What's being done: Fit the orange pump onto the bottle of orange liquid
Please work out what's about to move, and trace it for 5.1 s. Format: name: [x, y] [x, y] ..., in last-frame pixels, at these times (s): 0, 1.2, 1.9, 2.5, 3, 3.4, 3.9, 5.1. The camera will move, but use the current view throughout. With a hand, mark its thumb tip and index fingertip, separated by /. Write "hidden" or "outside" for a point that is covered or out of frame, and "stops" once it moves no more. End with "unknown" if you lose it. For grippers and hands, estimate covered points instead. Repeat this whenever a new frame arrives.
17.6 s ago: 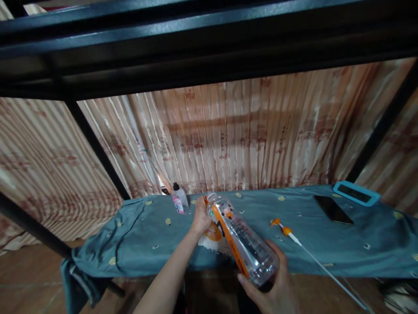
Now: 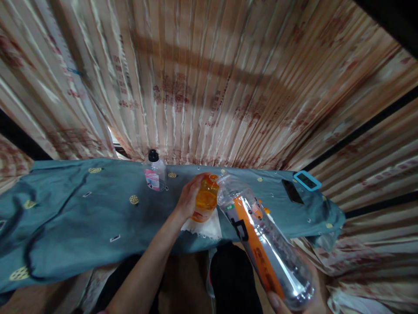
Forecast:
large clear plastic bottle with orange label: [268, 244] [197, 264] [144, 228] [150, 201] [150, 207] stops
orange pump with white tube: hidden [275, 222] [275, 222] [275, 222] [275, 222] [270, 220] hidden [304, 161]
left hand: [201, 179]/[211, 176] [201, 288]/[189, 251] [162, 233]/[140, 216] [162, 210]/[141, 196] [158, 225]/[119, 206] [174, 252]/[151, 226] [205, 219]/[182, 190] [215, 212]/[197, 184]
right hand: [269, 282]/[285, 250] [236, 286]/[201, 278] [204, 273]/[190, 251] [237, 240]/[237, 229] [245, 220]/[251, 210] [258, 212]/[262, 210] unknown

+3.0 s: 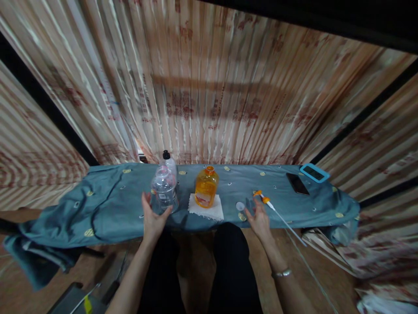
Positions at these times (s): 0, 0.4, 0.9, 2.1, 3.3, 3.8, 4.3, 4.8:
orange pump with white tube: [268, 203] [268, 206] hidden [259, 141] [205, 162] stops
left hand: [172, 204]/[145, 191] [183, 219]/[166, 201] [207, 200]/[189, 180] [216, 196]/[200, 175] [216, 196]/[196, 173] stops
right hand: [245, 207]/[251, 198] [260, 201]/[264, 199] unknown

